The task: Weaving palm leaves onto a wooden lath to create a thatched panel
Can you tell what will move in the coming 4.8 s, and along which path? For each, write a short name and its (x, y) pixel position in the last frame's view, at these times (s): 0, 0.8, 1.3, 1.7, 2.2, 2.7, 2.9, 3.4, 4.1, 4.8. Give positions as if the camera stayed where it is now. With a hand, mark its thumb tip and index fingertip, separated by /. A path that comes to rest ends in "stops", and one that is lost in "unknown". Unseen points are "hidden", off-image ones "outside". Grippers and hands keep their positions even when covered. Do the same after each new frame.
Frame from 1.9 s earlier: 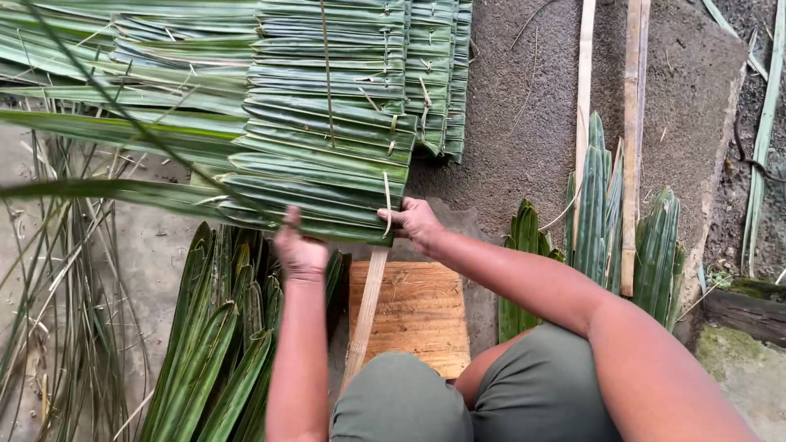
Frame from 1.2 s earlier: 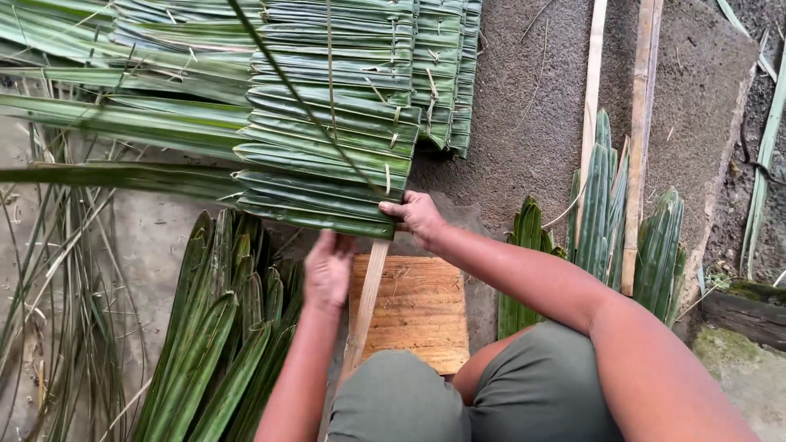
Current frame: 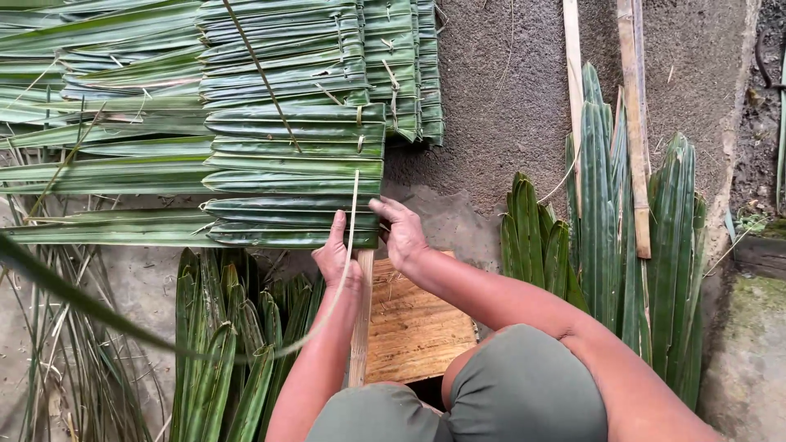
left hand: (342, 206)/(334, 212) (342, 207)/(332, 211) (339, 208)/(344, 223) (342, 191)/(349, 210) (343, 186)/(348, 202) (343, 186)/(342, 196) (340, 185)/(342, 196) (341, 187)/(346, 202) (341, 178)/(338, 192) (344, 182)/(341, 193)
right hand: (364, 201)/(367, 194) (382, 196)/(384, 198) (369, 229)/(372, 239) (370, 214)/(372, 225) (376, 195)/(377, 198) (374, 178)/(376, 195) (382, 184)/(383, 161) (385, 186)/(382, 164) (388, 187)/(382, 174) (382, 205)/(375, 173)

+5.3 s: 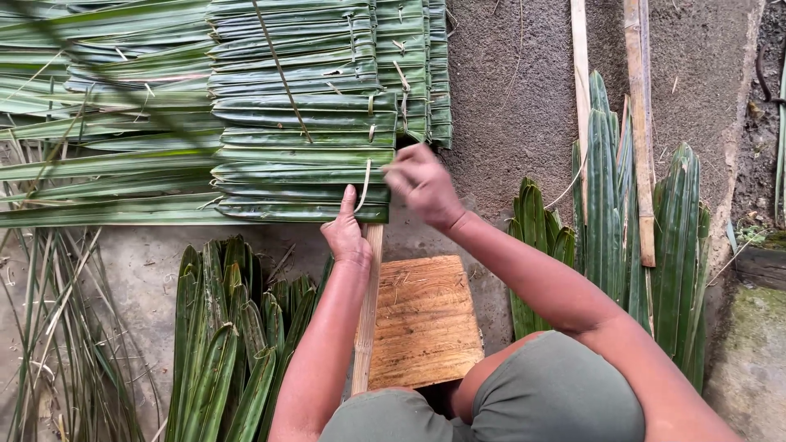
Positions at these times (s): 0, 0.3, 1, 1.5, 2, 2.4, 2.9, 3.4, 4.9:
palm leaf thatch panel on a wooden lath: (305, 153) (306, 152) (307, 152) (305, 151) (305, 152) (305, 151) (299, 153) (282, 141) (284, 129)
long thin stitching strip: (160, 123) (160, 123) (160, 123) (160, 123) (160, 123) (160, 123) (160, 123) (160, 123) (238, 436)
left hand: (350, 180)/(342, 186) (352, 175)/(344, 184) (353, 180)/(359, 179) (360, 175)/(355, 188) (350, 179)/(354, 180) (361, 178)/(360, 181) (360, 176)/(360, 189) (344, 161)/(341, 179) (346, 168)/(345, 178)
right hand: (390, 174)/(386, 167) (376, 173)/(378, 172) (358, 172)/(365, 166) (379, 160)/(375, 167) (362, 172)/(366, 169) (360, 171)/(364, 169) (359, 126)/(359, 111) (294, 133)/(297, 124) (343, 177)/(350, 175)

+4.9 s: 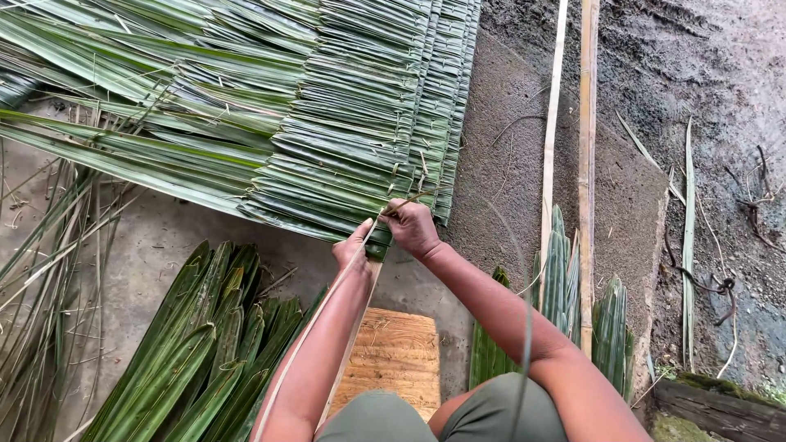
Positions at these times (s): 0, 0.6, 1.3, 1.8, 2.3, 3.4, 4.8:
long thin stitching strip: (282, 374) (260, 381) (243, 405) (233, 395) (232, 405) (225, 409) outside
right hand: (377, 217)/(384, 217) (379, 219)/(387, 217) (380, 227)/(380, 216) (382, 243)/(386, 254) (376, 235)/(382, 236) (374, 240)/(375, 236) (363, 253)/(363, 252)

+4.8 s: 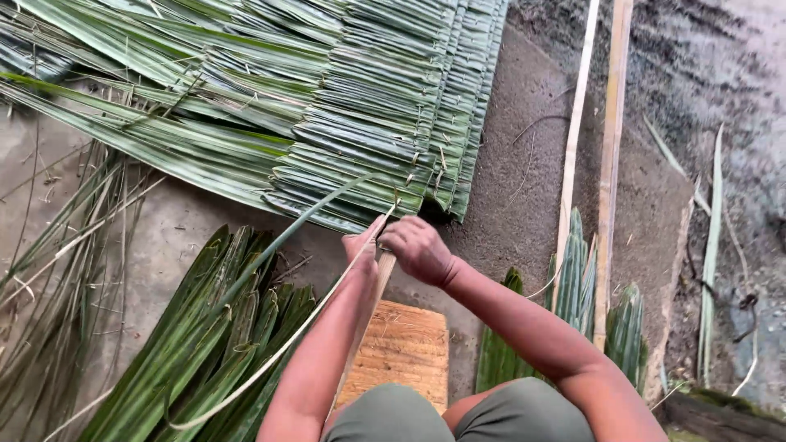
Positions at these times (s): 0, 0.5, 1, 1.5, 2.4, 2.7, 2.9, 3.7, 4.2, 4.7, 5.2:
long thin stitching strip: (203, 417) (353, 337) (211, 411) (300, 209) (410, 199) (328, 192) (325, 213) (329, 307) (327, 226) (309, 250) (306, 356)
left hand: (388, 214)/(383, 225) (386, 214)/(373, 231) (366, 208)/(357, 224) (366, 218)/(364, 241) (370, 215)/(364, 236) (374, 220)/(368, 236) (377, 221)/(370, 232) (387, 205)/(372, 205) (387, 210)/(374, 213) (387, 210)/(379, 217) (394, 208)/(379, 213)
right hand: (382, 242)/(382, 241) (382, 357)/(372, 352) (325, 158)/(320, 131) (314, 210)/(314, 205) (355, 205)/(357, 200) (350, 209)/(354, 202) (355, 235)/(347, 223) (379, 304)/(373, 303) (390, 238)/(390, 239) (382, 261)/(375, 248) (362, 312)/(358, 295)

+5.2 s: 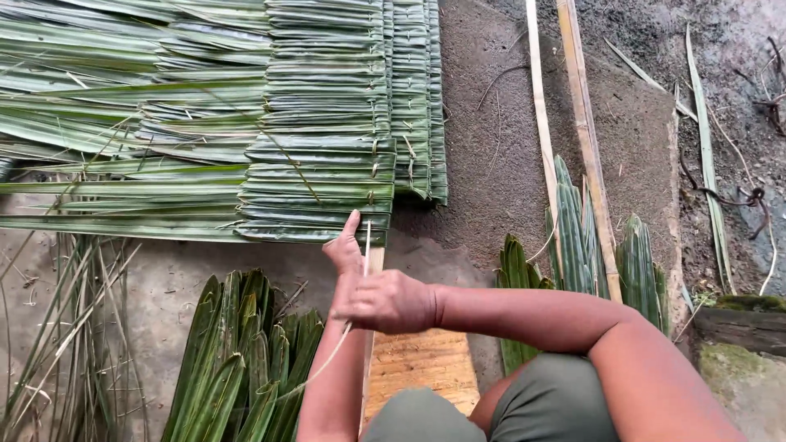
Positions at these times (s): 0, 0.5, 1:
long thin stitching strip: (301, 387) (314, 180) (304, 246)
right hand: (344, 330)/(337, 313) (332, 264)/(337, 249) (337, 290)/(364, 318)

